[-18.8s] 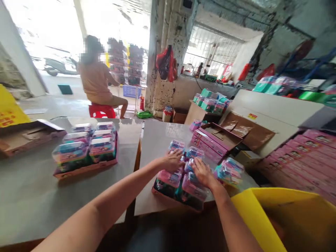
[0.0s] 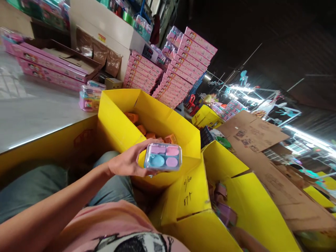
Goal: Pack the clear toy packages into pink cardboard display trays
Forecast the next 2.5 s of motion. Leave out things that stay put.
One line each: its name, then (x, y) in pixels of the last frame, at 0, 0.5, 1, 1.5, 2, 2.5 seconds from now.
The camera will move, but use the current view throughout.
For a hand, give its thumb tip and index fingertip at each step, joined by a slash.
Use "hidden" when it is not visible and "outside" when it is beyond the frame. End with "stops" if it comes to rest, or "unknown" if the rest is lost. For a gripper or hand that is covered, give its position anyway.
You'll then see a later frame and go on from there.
clear toy package with pink base: (163, 157) (116, 162) (100, 172) (80, 184) (76, 191) (76, 181)
clear toy package with pink base: hidden hidden (217, 162) (171, 174) (160, 178) (154, 172)
left hand: (154, 174)/(165, 145) (109, 183)/(118, 149) unknown

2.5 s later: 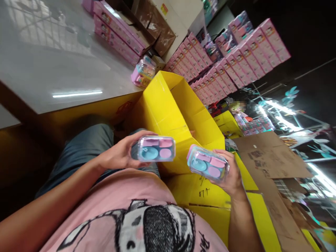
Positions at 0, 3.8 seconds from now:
clear toy package with pink base: (156, 149) outside
clear toy package with pink base: (208, 164) (66, 12)
empty pink cardboard display tray: (124, 24) outside
left hand: (148, 166)/(156, 136) (102, 72)/(100, 72)
right hand: (207, 173)/(218, 154) (147, 5)/(143, 9)

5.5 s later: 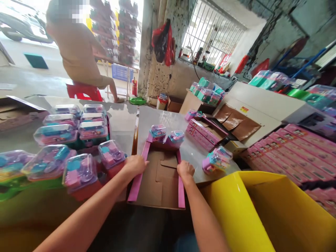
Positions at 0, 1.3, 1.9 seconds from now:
clear toy package with pink base: (158, 134) (158, 149) (152, 145)
empty pink cardboard display tray: (159, 175) (159, 182) (157, 181)
left hand: (149, 159)/(142, 160) (146, 151)/(144, 151) (149, 159)/(146, 150)
right hand: (181, 165)/(181, 166) (165, 151)/(173, 140) (153, 153)/(162, 146)

